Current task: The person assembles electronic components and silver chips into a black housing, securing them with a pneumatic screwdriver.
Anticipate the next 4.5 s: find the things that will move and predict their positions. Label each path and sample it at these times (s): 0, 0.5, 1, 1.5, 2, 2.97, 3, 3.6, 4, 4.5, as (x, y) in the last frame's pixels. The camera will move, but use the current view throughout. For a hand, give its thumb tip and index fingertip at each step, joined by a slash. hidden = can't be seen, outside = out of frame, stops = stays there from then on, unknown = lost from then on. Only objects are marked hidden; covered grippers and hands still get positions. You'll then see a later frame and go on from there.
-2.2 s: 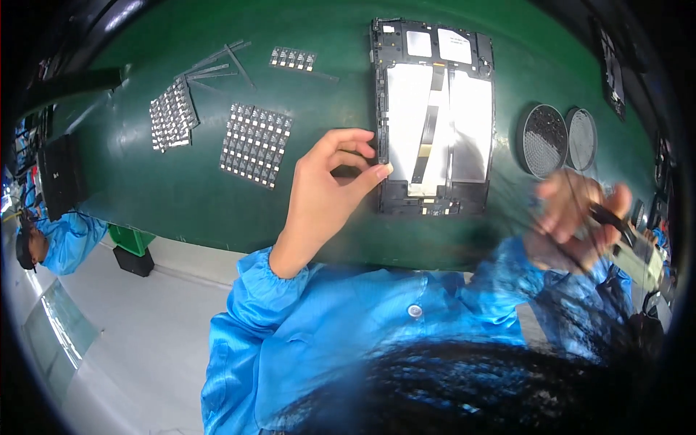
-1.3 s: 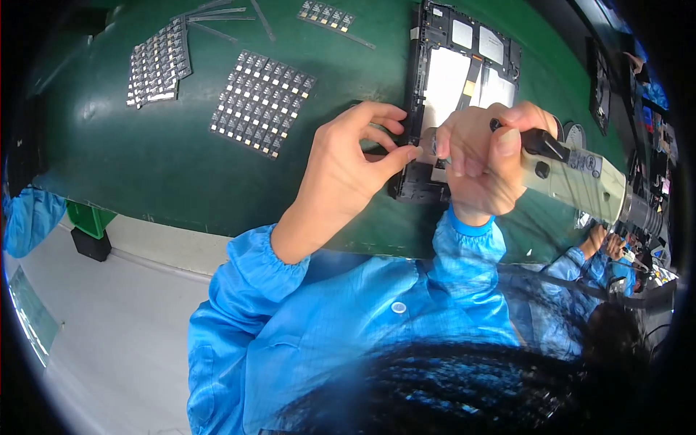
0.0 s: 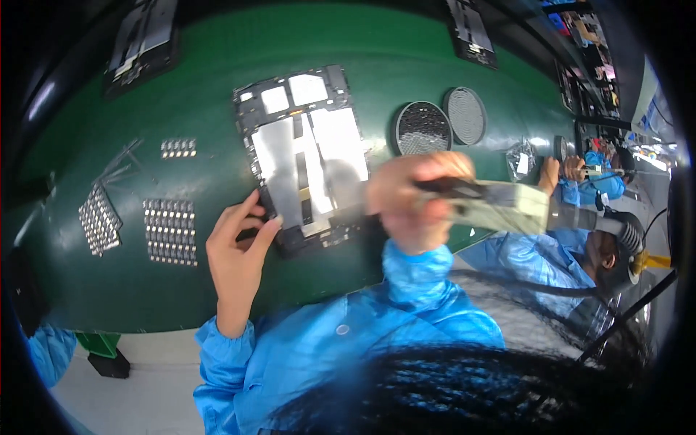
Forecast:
pneumatic screwdriver: (495, 204) (518, 183) (514, 178) (532, 187) (375, 195) (362, 204) (367, 203) (364, 181) (537, 168) (542, 176)
black tablet housing: (307, 158) (307, 158) (307, 158) (307, 158) (307, 158) (307, 158) (307, 158) (307, 142) (272, 4) outside
black tablet housing: (144, 38) (144, 38) (144, 38) (144, 38) (144, 38) (144, 38) (144, 38) (144, 38) (144, 38) (92, 70)
left hand: (277, 225)/(261, 194) (270, 207)/(257, 175) (272, 206)/(257, 173) (287, 198)/(269, 170) (283, 194)/(265, 166) (280, 191)/(268, 167) (279, 190)/(268, 166) (309, 245)/(283, 183) (267, 57)/(245, 19) (96, 120)/(79, 96)
right hand: (441, 210)/(413, 165) (489, 167)/(486, 152) (484, 160)/(481, 149) (515, 173)/(502, 150) (319, 193)/(321, 160) (291, 191)/(306, 169) (286, 189)/(306, 169) (283, 212)/(297, 181) (526, 165)/(510, 126) (526, 195)/(490, 134)

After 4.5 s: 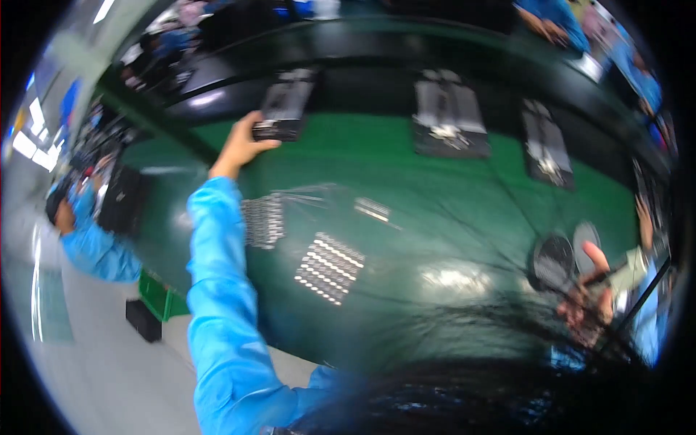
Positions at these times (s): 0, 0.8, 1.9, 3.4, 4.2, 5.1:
pneumatic screwdriver: (622, 274) (620, 281) (631, 280) (596, 260) (556, 245) (540, 244)
black tablet housing: (285, 103) (354, 158) (494, 244) stops
left hand: (276, 145)/(264, 117) (310, 242)/(307, 218) (388, 226)/(393, 196) (453, 271)/(456, 261) (457, 275)/(446, 260) (457, 276)/(448, 260)
right hand: (608, 290)/(589, 245) (593, 261)/(599, 251) (627, 268)/(624, 242) (585, 257)/(563, 229) (507, 229)/(512, 208) (474, 230)/(488, 224)

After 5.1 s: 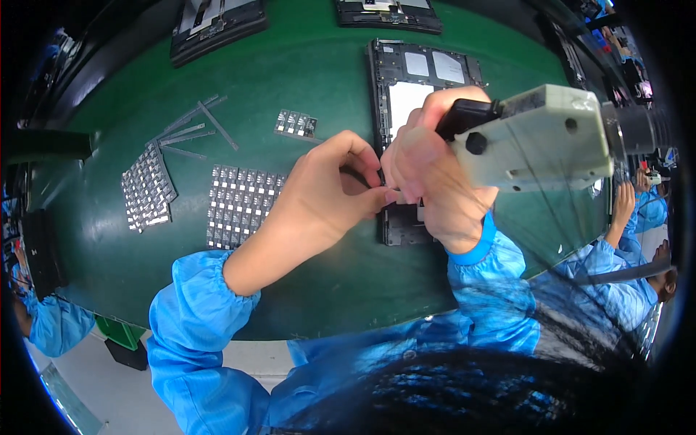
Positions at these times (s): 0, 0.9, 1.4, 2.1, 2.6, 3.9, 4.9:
pneumatic screwdriver: (527, 141) (619, 162) (615, 170) (612, 168) (612, 177) (567, 185) (464, 194)
black tablet housing: (424, 125) (424, 125) (424, 125) (424, 125) (424, 125) (424, 125) (474, 134)
left hand: (390, 196)/(371, 176) (390, 204)/(368, 133) (374, 208)/(358, 135) (373, 206)/(353, 134) (392, 208)/(374, 137) (406, 189)/(386, 142) (399, 259)/(400, 181)
right hand: (398, 129)/(422, 115) (588, 133)/(590, 121) (583, 141)/(586, 131) (577, 141)/(582, 134) (587, 156)/(582, 142) (467, 177)/(476, 148) (396, 211)/(410, 186)

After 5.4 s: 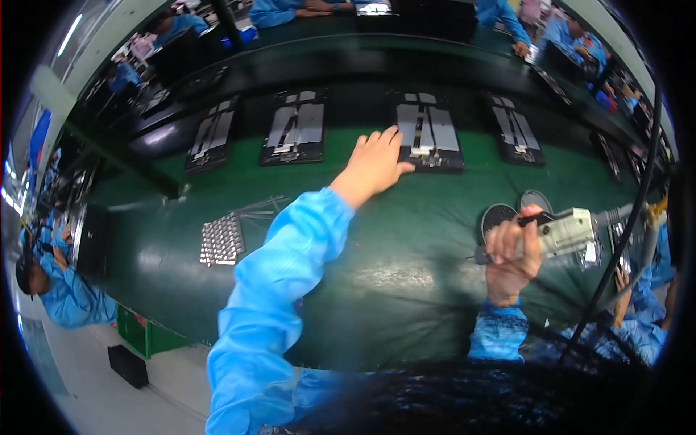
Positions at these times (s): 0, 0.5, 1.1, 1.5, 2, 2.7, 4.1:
pneumatic screwdriver: (560, 233) (609, 242) (593, 234) (583, 232) (571, 228) (579, 243) (511, 224)
black tablet housing: (296, 127) (302, 124) (284, 117) (317, 141) (430, 230) (446, 234) (446, 234)
left hand: (408, 167)/(398, 135) (279, 161)/(272, 141) (239, 142)/(245, 138) (277, 209)/(265, 191) (392, 289)/(375, 263) (371, 232)/(370, 225) (421, 271)/(412, 261)
right hand: (535, 223)/(524, 204) (593, 231)/(589, 210) (570, 223)/(570, 207) (547, 228)/(555, 215) (535, 222)/(539, 215) (571, 239)/(562, 216) (485, 218)/(474, 199)

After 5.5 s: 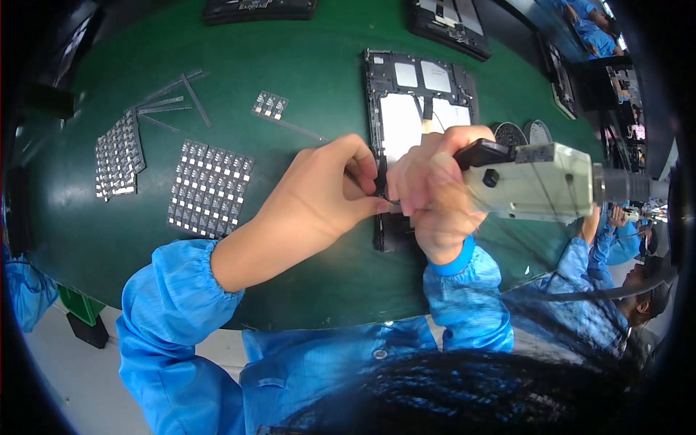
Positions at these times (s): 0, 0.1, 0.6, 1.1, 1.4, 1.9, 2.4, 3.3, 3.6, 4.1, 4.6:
pneumatic screwdriver: (533, 181) (529, 181) (619, 230) (597, 194) (597, 192) (591, 187) (586, 212) (546, 210) (547, 217) (545, 226) (608, 230)
black tablet housing: (420, 136) (420, 136) (420, 136) (420, 136) (420, 136) (420, 136) (420, 136) (420, 136) (420, 136) (420, 136) (434, 145)
left hand: (374, 205)/(364, 179) (373, 207)/(364, 180) (372, 206)/(361, 179) (361, 213)/(352, 183) (364, 210)/(352, 179) (365, 206)/(348, 180) (388, 196)/(371, 179) (383, 193)/(379, 177) (386, 192)/(382, 176) (386, 188)/(380, 172) (404, 249)/(413, 193)
right hand: (435, 153)/(442, 141) (436, 156)/(442, 142) (592, 194)/(597, 174) (569, 166)/(575, 153) (569, 163)/(573, 152) (563, 160)/(563, 153) (532, 215)/(535, 160) (486, 204)/(498, 168) (475, 207)/(488, 179) (445, 212)/(473, 185) (580, 220)/(568, 177)

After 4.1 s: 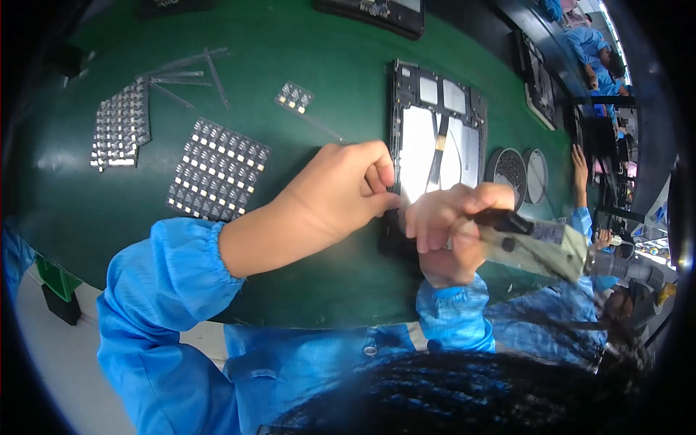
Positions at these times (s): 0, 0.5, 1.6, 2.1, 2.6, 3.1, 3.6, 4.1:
pneumatic screwdriver: (535, 246) (589, 254) (597, 242) (591, 231) (588, 226) (581, 211) (592, 236) (591, 234)
black tablet housing: (437, 147) (435, 162) (421, 3) stops
black tablet housing: (370, 13) (370, 13) outside (415, 7) (453, 159) (402, 151) (459, 156) (459, 156)
small strip of silver chips: (294, 98) (294, 98) (294, 98) (294, 98) (294, 98) (294, 98) (330, 112) (352, 112)
left hand: (388, 197)/(384, 181) (397, 257)/(412, 204) outside (271, 35)/(273, 28) (386, 251)/(356, 193) (310, 257)/(309, 207) (332, 110)/(340, 81) (365, 129)/(359, 113)
right hand: (448, 225)/(472, 204) (565, 243)/(557, 204) (583, 218)/(586, 205) (576, 205)/(579, 197) (572, 200)/(573, 190) (562, 185)/(561, 177) (584, 220)/(582, 195) (574, 220)/(564, 188)

